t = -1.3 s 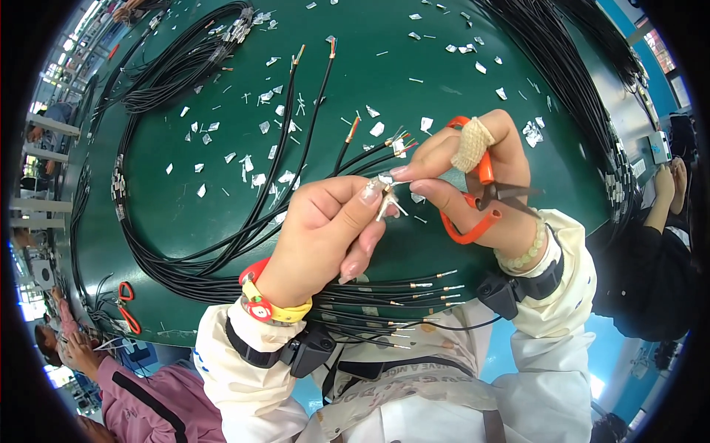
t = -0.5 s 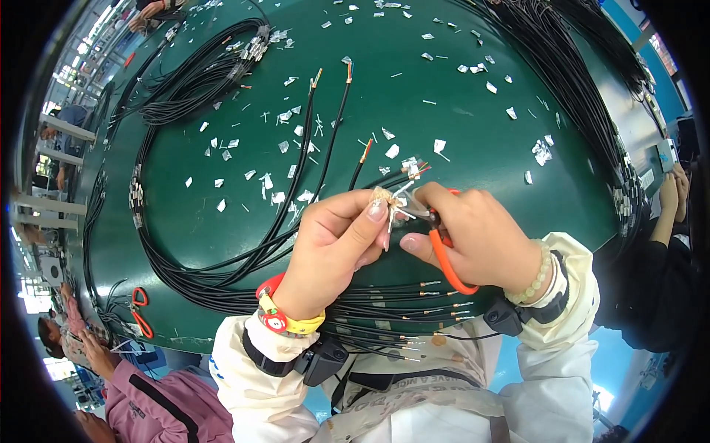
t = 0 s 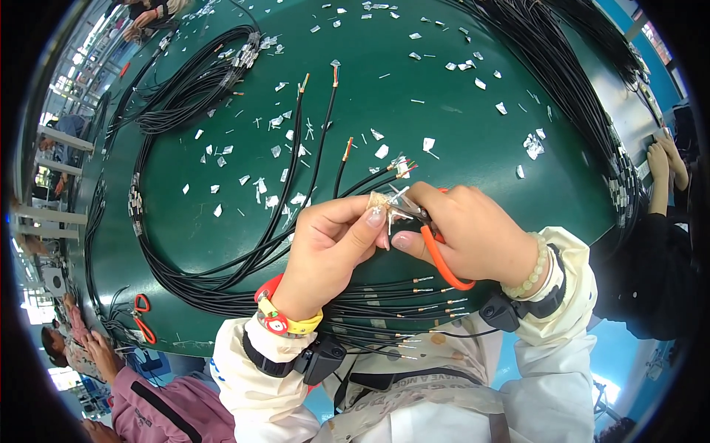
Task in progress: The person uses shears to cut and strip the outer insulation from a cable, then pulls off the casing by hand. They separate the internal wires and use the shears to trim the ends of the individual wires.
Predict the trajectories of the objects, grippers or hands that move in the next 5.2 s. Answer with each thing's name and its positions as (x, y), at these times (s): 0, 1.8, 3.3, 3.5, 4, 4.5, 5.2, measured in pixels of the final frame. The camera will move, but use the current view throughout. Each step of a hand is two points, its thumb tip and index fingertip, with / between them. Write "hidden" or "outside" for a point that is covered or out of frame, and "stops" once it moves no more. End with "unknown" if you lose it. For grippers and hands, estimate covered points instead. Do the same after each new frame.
orange-handled shears: (427, 221) (436, 180) (449, 214) (464, 212) (448, 183) (444, 185) (436, 185)
black cable with stripped end: (385, 204) hidden (397, 222) (393, 217) (384, 195) (385, 190) (381, 183)
right hand: (403, 242)/(419, 208) (442, 183)/(428, 142) (403, 210)/(406, 201) (412, 211)/(416, 198) (452, 184)/(439, 153) (450, 184)/(428, 136) (441, 192)/(430, 160)

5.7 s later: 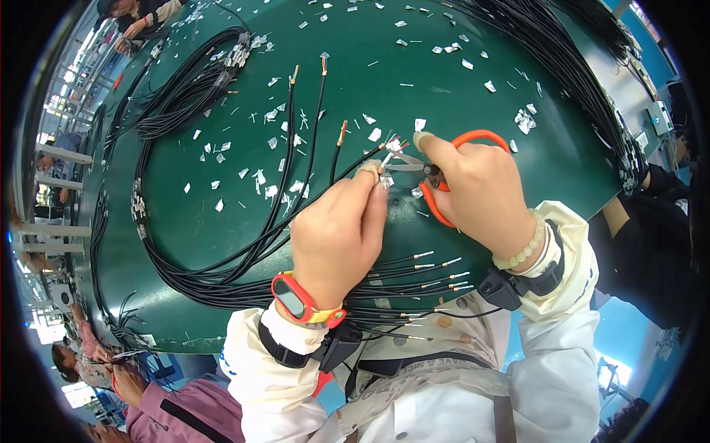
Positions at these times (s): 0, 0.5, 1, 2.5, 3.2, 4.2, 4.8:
orange-handled shears: (435, 171) (434, 172) (434, 173) (429, 194) (423, 200) (433, 175) (419, 191)
black cable with stripped end: (380, 168) (373, 168) (385, 158) hidden (383, 187) (378, 180) (373, 178)

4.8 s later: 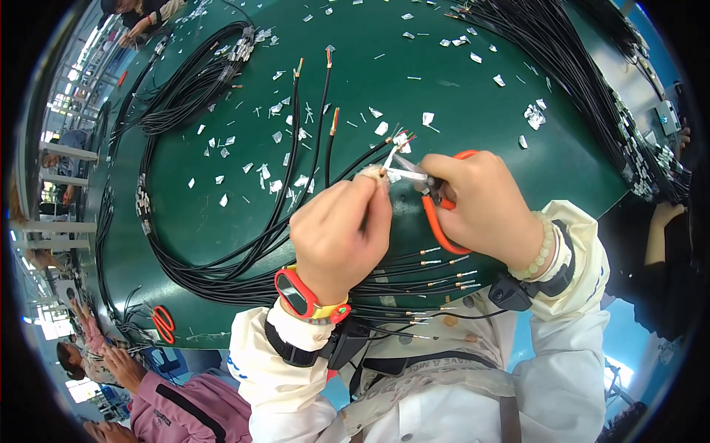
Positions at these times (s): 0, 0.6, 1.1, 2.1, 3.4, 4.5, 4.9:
orange-handled shears: (430, 184) (434, 179) (436, 173) (413, 171) (422, 146) (430, 140) (429, 149)
black cable with stripped end: (384, 171) (391, 174) (396, 179) (368, 161) (358, 160) (362, 161) (374, 173)
left hand: (381, 180)/(376, 175) (378, 183)/(380, 174) (381, 189)/(381, 180) (361, 158)/(374, 170) (353, 165)/(365, 168) (354, 166)/(370, 171) (372, 174)/(376, 168)
right hand: (438, 197)/(427, 183) (412, 177)/(406, 161) (419, 179)/(413, 166) (397, 154)/(389, 147) (379, 154)/(388, 132) (378, 159)/(403, 139) (378, 163)/(406, 143)

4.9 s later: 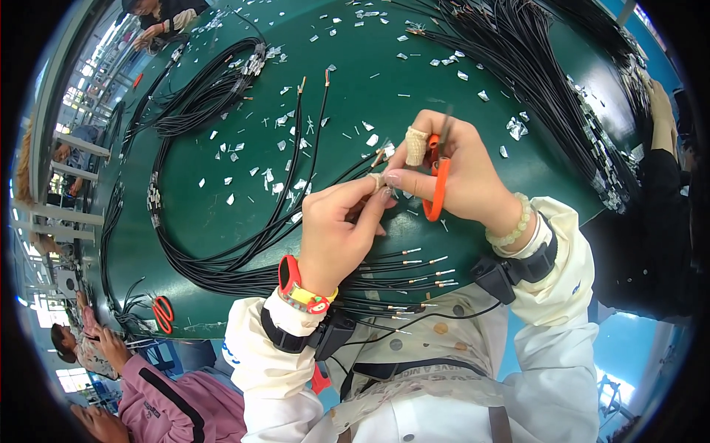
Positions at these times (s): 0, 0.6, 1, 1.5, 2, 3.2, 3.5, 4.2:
orange-handled shears: (439, 164) (453, 145) (449, 154) (428, 213) (420, 206) (472, 129) (476, 124) (456, 152)
black cable with stripped end: (386, 186) (395, 175) (389, 175) (357, 173) (369, 177) hidden hidden (403, 249)
left hand: (384, 188)/(388, 182) (392, 187)/(391, 171) (378, 178)/(373, 173) (349, 175)/(355, 175) (366, 188)/(364, 184) (371, 187)/(355, 160) (352, 183)/(334, 157) (374, 217)/(368, 210)
right hand: (391, 177)/(418, 158) (409, 159)/(435, 141) (401, 164)/(422, 145) (407, 196)/(420, 251) (392, 196)/(411, 252) (512, 81)/(432, 126) (458, 86)/(424, 118) (404, 161)/(420, 144)

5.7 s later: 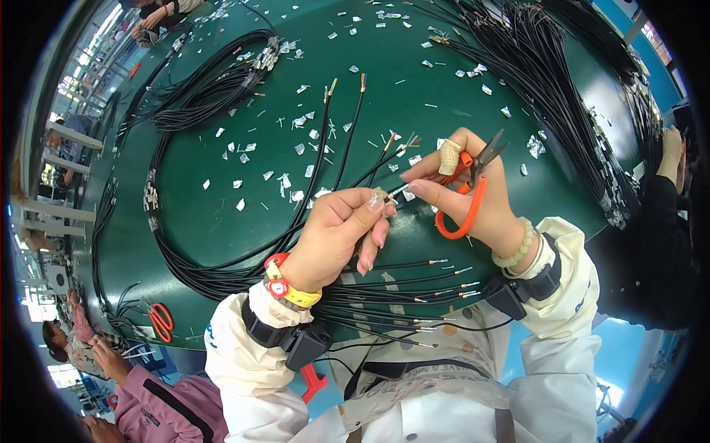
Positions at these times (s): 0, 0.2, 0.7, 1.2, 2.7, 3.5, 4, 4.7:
orange-handled shears: (470, 175) (460, 174) (438, 202) (404, 224) (466, 197) (426, 172) (423, 175) (445, 176)
black cable with stripped end: (388, 197) (383, 194) (350, 203) (353, 196) (351, 175) (369, 181) (373, 179) (395, 164)
left hand: (379, 192)/(392, 214) (376, 195)/(386, 211) (334, 202)/(348, 227) (338, 200)/(353, 227) (343, 180)/(369, 191) (362, 184)/(382, 200) (369, 182)/(389, 199) (392, 172)/(389, 175)
right hand: (413, 186)/(447, 167) (405, 181)/(440, 162) (376, 193)/(417, 183) (379, 245)/(406, 227) (430, 212)/(409, 203) (446, 168)/(426, 133) (443, 174)/(427, 140) (450, 178)/(434, 151)

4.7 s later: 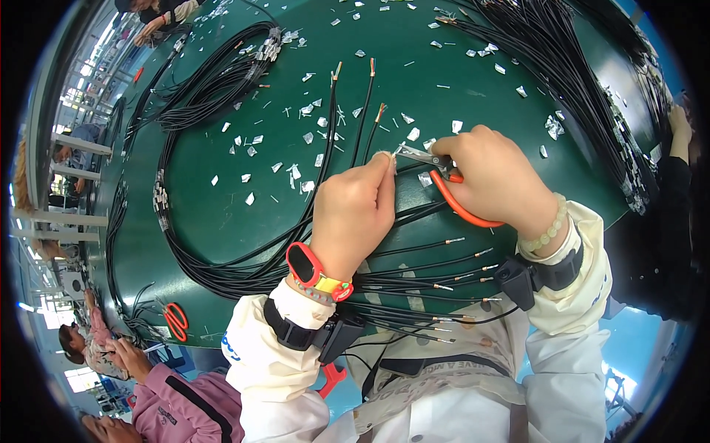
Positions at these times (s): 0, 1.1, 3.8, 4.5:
orange-handled shears: (446, 166) (394, 204) (410, 158) (428, 154)
black cable with stripped end: (393, 156) (347, 188) (357, 163) (375, 160)
left hand: (389, 165)/(387, 167) (343, 198)/(368, 199) (353, 170)/(377, 176) (373, 175)/(383, 168)
right hand: (451, 169)/(434, 141) (369, 255)/(403, 184) (433, 151)/(405, 114) (414, 151)/(404, 140)

